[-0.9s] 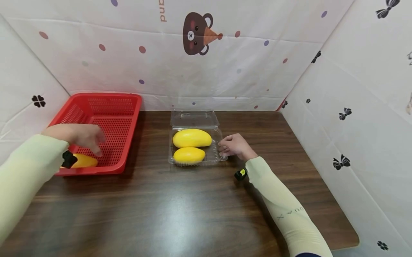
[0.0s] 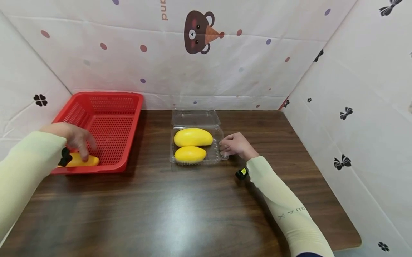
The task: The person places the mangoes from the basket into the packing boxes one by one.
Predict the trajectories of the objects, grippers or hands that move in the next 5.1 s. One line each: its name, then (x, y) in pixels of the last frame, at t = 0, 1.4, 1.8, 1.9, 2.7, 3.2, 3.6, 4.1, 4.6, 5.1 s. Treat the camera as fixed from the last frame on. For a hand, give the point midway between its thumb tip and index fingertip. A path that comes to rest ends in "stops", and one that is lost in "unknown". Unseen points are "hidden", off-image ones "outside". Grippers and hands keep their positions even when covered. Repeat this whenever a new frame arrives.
yellow mango: (80, 160) hidden hidden hidden (84, 141) (116, 124) (155, 131) (183, 134) (203, 137) (210, 143)

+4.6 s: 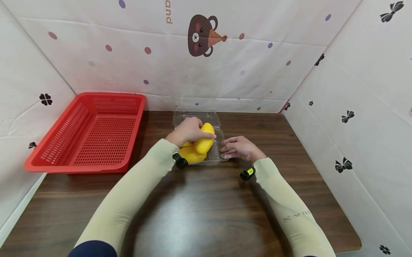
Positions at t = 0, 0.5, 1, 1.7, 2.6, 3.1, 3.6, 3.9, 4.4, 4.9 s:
yellow mango: (205, 138) (211, 144) (215, 147) stops
left hand: (209, 137) (217, 141) (216, 144) (215, 143) (181, 126) (174, 130) (175, 129) stops
right hand: (225, 146) (224, 146) (224, 146) (224, 147) (224, 147) (223, 136) (222, 132) stops

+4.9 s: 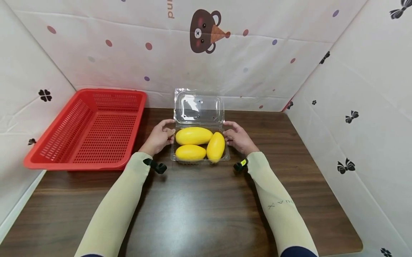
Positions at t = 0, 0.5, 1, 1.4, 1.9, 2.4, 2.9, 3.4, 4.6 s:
left hand: (175, 125) (175, 126) (175, 126) (175, 127) (175, 128) (173, 128) (171, 138) (172, 151) unknown
right hand: (225, 128) (225, 129) (225, 129) (226, 129) (226, 130) (226, 130) (228, 138) (228, 148) unknown

